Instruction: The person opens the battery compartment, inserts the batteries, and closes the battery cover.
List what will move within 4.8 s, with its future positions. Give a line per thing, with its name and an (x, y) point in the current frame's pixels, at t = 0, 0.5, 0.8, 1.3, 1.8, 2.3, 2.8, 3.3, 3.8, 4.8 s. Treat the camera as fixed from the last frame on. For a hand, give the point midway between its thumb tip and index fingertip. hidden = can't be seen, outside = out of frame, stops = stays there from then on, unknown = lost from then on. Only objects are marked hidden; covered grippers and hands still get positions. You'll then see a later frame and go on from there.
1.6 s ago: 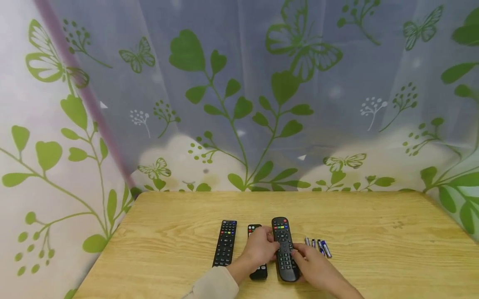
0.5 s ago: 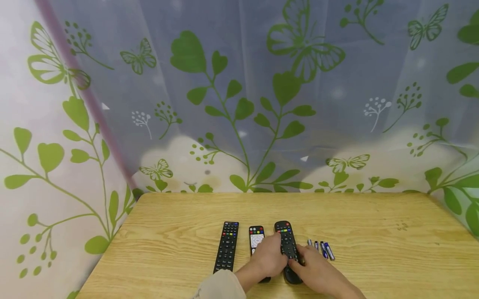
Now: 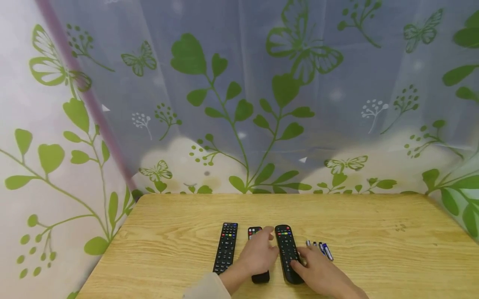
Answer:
black remote with rounded ends and colored buttons: (289, 253) (281, 241) stops
black remote with white buttons: (258, 256) (258, 256) (258, 256) (251, 255) (254, 253) (255, 253) (256, 248) (256, 248) (256, 246) (254, 244)
left hand: (273, 233) (248, 223) (247, 228) (246, 232) (248, 234) (252, 235) (251, 229) (253, 226) (256, 222) (255, 220)
right hand: (289, 250) (278, 241) (266, 241) (262, 241) (257, 247) (256, 244) (264, 236) (263, 235) (263, 232) (257, 238)

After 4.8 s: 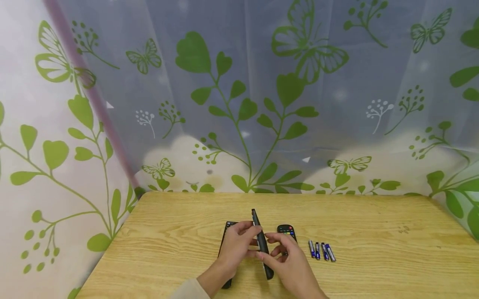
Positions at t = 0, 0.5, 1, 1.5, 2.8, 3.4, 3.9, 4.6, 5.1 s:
black remote with white buttons: (262, 243) (259, 241) (259, 243) (258, 244) (255, 247) (255, 249) (254, 252) stops
black battery cover: hidden hidden (265, 259) (265, 259) (257, 258) (258, 262) (261, 262) (290, 253) (363, 244)
right hand: (260, 237) (259, 241) (257, 246) (256, 248) (251, 244) (256, 251) (259, 250) (283, 238) (352, 232)

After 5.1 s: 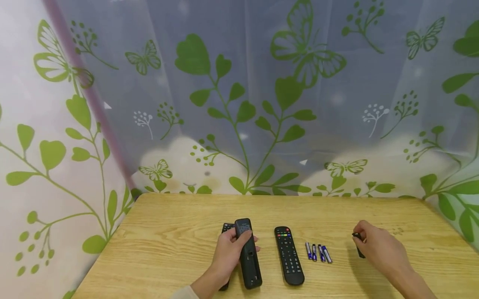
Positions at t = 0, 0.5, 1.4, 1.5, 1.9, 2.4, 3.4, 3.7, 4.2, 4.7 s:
black remote with white buttons: (249, 253) (248, 252) (247, 252) (247, 252) (243, 245) (246, 248) (247, 251) stops
black battery cover: (359, 245) (366, 244) (362, 248) (365, 254) stops
blue and silver battery: (308, 251) (308, 251) (308, 251) (308, 251) (308, 251) (306, 249) (301, 245) (285, 258) (257, 265) (256, 269)
right hand: (348, 233) (359, 241) (345, 241) (341, 239) (311, 239) (300, 239) (293, 232) (277, 243) (253, 260) (250, 268)

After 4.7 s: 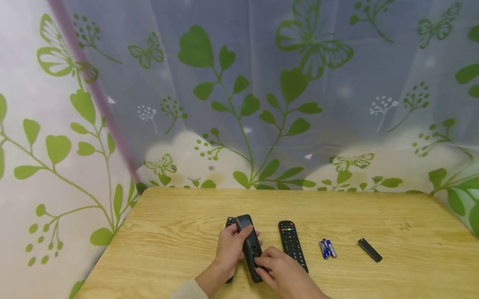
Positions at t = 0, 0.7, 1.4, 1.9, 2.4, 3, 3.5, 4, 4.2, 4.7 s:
blue and silver battery: (260, 263) (259, 268) (258, 261) (256, 259) (256, 260) (255, 260) (251, 262) (252, 262) stops
right hand: (254, 262) (256, 265) (264, 256) (260, 261) (260, 260) (260, 260) (306, 230) (323, 236) (322, 240) (328, 242)

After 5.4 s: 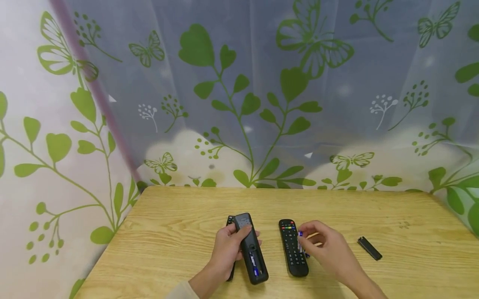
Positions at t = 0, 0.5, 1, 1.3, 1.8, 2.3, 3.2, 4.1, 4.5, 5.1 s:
blue and silver battery: (301, 241) (262, 256) (261, 259) (261, 263) (266, 263) (265, 260) (267, 269) (255, 262) stops
right hand: (295, 229) (259, 244) (257, 248) (257, 251) (259, 241) (257, 244) (257, 257) (329, 230) (352, 233) (353, 240)

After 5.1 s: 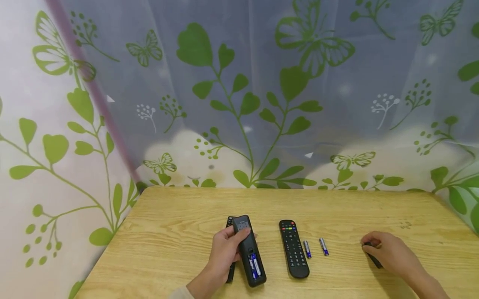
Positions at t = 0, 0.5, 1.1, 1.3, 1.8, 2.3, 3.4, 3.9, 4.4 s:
black remote with white buttons: (249, 250) (250, 250) (250, 253) (251, 252) (254, 255) (255, 258) (255, 257) stops
black battery cover: (372, 253) (365, 250) (285, 260) (267, 264) (261, 272) stops
right hand: (354, 241) (349, 234) (279, 241) (265, 245) (257, 248) (254, 254) stops

